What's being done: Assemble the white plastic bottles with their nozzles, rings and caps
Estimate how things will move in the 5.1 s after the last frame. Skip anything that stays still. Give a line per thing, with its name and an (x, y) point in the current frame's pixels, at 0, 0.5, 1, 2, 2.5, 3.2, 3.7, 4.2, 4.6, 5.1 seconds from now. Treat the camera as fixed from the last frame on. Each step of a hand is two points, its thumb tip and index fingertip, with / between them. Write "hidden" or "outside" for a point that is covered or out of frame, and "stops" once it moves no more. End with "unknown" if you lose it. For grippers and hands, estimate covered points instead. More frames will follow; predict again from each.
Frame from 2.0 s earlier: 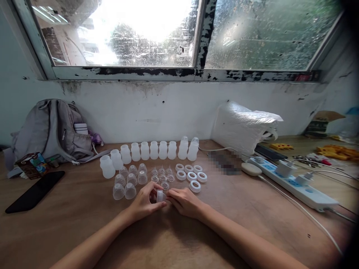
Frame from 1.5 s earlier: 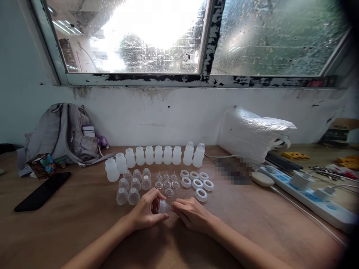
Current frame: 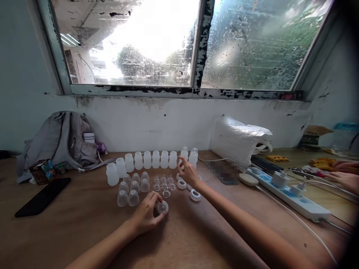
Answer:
white plastic bottle: (173, 160) (172, 162) (177, 197) (172, 198) (172, 200) (175, 201) (177, 210) (168, 209) (168, 215) (171, 224)
white screw ring: (163, 208) (158, 197) (157, 191) (160, 195) (161, 195) (163, 196) (162, 197) (155, 201) (156, 207) (157, 207)
clear silicone nozzle: (162, 206) (156, 197) (153, 192) (156, 194) (157, 193) (158, 193) (158, 191) (151, 199) (152, 205) (153, 204)
left hand: (163, 213)/(163, 206) (159, 200)/(156, 196) (153, 190)/(157, 191) (158, 193)/(155, 198) (158, 197)/(155, 184) (159, 196)/(153, 186) (160, 196)/(156, 186) (163, 199)/(163, 195) (166, 205)/(165, 203) (166, 207)/(165, 206)
right hand: (178, 167)/(177, 159) (174, 158)/(174, 157) (174, 198)/(174, 185) (173, 204)/(168, 191) (171, 208)/(169, 192) (171, 210)/(169, 195) (170, 210)/(168, 200) (163, 222)/(165, 200) (164, 229)/(159, 214) (165, 240)/(164, 229)

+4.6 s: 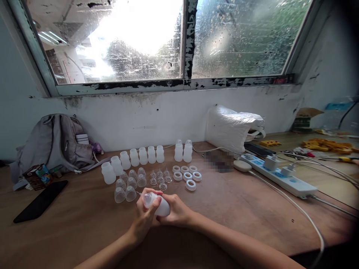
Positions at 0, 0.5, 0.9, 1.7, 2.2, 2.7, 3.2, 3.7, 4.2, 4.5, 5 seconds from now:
white plastic bottle: (162, 206) (165, 214) (163, 214) (154, 202) (158, 202) (175, 176) (175, 176) (175, 175) (172, 183) (170, 186) (170, 187)
white screw ring: (150, 200) (151, 200) (150, 198) (151, 182) (154, 183) (163, 167) (162, 171) (164, 171) (159, 183) (157, 187) (157, 188)
clear silicone nozzle: (146, 198) (147, 197) (147, 195) (151, 175) (152, 176) (159, 162) (157, 169) (158, 170) (153, 184) (151, 187) (151, 188)
clear dome cap: (130, 194) (130, 194) (130, 194) (130, 194) (130, 194) (137, 193) (144, 192) (144, 179) (149, 184) (149, 188) (149, 188)
left hand: (159, 197)/(159, 195) (159, 198)/(159, 198) (159, 199)/(159, 194) (147, 184)/(158, 184) (156, 191)/(157, 185) (151, 190)/(154, 185) (144, 192)/(146, 185) (142, 181)/(143, 180) (146, 187)/(145, 179) (146, 188)/(145, 183) (148, 190)/(147, 182)
right hand: (160, 219)/(154, 206) (160, 229)/(159, 219) (159, 225)/(157, 218) (186, 172)/(190, 176) (164, 199)/(162, 186) (173, 181)/(175, 173) (179, 173)/(179, 171) (181, 172)/(181, 172) (175, 179)/(175, 178) (173, 181)/(174, 180) (172, 183)/(173, 181)

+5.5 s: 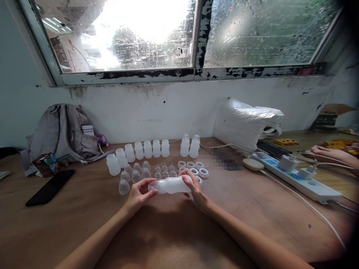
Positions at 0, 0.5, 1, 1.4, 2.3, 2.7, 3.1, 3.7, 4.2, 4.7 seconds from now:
white plastic bottle: (177, 185) (182, 195) (166, 192) (174, 175) (177, 147) stops
white screw ring: (162, 186) (165, 197) (156, 178) (168, 161) (176, 139) stops
clear silicone nozzle: (156, 187) (158, 198) (150, 173) (163, 155) (173, 141) (176, 136) stops
clear dome cap: (154, 187) (156, 197) (150, 172) (165, 153) (176, 136) stops
white screw ring: (199, 181) (199, 181) (199, 181) (199, 181) (199, 181) (199, 181) (199, 181) (184, 183) (169, 189) (168, 193)
clear silicone nozzle: (168, 180) (168, 180) (168, 180) (168, 180) (168, 180) (168, 180) (168, 181) (167, 193) (164, 192) (168, 193)
left hand: (157, 191)/(157, 182) (162, 205)/(160, 191) (151, 174)/(149, 163) (172, 157)/(168, 152) (180, 138)/(177, 134) (178, 142)/(177, 138) (175, 183)/(171, 177) (175, 200)/(171, 184) (170, 200)/(168, 184) (168, 193)/(169, 186)
right hand: (183, 178)/(181, 179) (190, 187)/(185, 187) (170, 196)/(171, 186) (177, 185)/(179, 170) (194, 164)/(194, 161) (194, 165)/(193, 163) (192, 172)/(195, 171) (187, 189)/(187, 181) (175, 195)/(175, 184) (173, 201)/(171, 188)

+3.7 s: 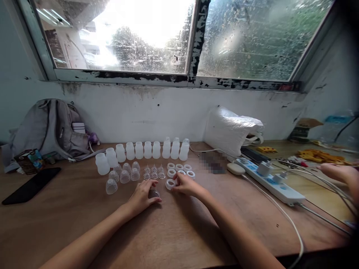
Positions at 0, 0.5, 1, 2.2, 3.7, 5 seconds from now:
white screw ring: (171, 184) (156, 189) (154, 193) (159, 189) (161, 188) (142, 174)
clear silicone nozzle: (154, 194) (152, 192) (155, 193) (155, 191) (158, 188) (140, 174)
left hand: (161, 200)/(159, 185) (156, 200)/(155, 184) (155, 193)/(156, 186) (155, 185)/(158, 182) (157, 185)/(160, 184) (140, 173)/(142, 174)
right hand: (173, 190)/(174, 182) (161, 195)/(162, 185) (159, 201)/(158, 188) (163, 189)/(161, 187) (162, 187)/(162, 183) (161, 153)/(159, 146)

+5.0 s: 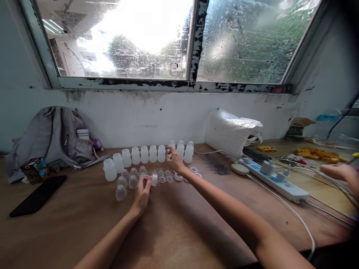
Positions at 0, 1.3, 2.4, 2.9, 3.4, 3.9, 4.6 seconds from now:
white plastic bottle: (162, 154) (169, 189) (172, 184) (172, 185) (175, 188) (173, 184) (172, 188)
white screw ring: (154, 179) (156, 181) stops
left hand: (151, 178)/(152, 179) (153, 179)/(153, 180) (154, 179)/(155, 180) (153, 180)/(152, 174) (158, 183)/(157, 180) stops
right hand: (168, 157)/(166, 150) (170, 192)/(172, 174) (171, 190)/(172, 178) (171, 192)/(171, 181) (175, 183)/(174, 188) (173, 189)/(173, 179) (172, 187)/(171, 184)

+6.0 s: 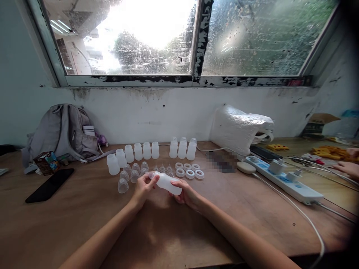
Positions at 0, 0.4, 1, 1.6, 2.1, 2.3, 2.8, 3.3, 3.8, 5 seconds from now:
white plastic bottle: (171, 185) (176, 175) (176, 177) (173, 180) (172, 183) (172, 188) (177, 198) (170, 181) (166, 149) (168, 149)
clear dome cap: (123, 186) (124, 186) (150, 177) (152, 181) (153, 185) (147, 190) (148, 201) (148, 176) (166, 136) (168, 139)
white screw ring: (157, 178) (163, 171) (162, 176) (159, 180) (159, 185) (156, 190) (158, 200) (156, 178) (166, 140) (168, 141)
clear silicone nozzle: (152, 175) (157, 168) (157, 176) (154, 181) (154, 185) (150, 191) (151, 201) (150, 176) (166, 136) (168, 139)
left hand: (159, 176)/(158, 174) (132, 178)/(129, 172) (148, 174)/(149, 172) (149, 179)/(150, 178) (150, 183)/(151, 182) (152, 191)/(151, 187) (156, 209)/(151, 196) (152, 172)/(150, 169) (170, 140)/(166, 133) (166, 147)/(164, 144)
right hand: (172, 181)/(168, 183) (179, 172)/(176, 173) (179, 173)/(177, 174) (174, 177)/(175, 176) (173, 180)/(174, 178) (173, 184)/(174, 183) (177, 196)/(178, 190) (171, 186)/(174, 176) (176, 178)/(178, 170) (177, 180)/(174, 173)

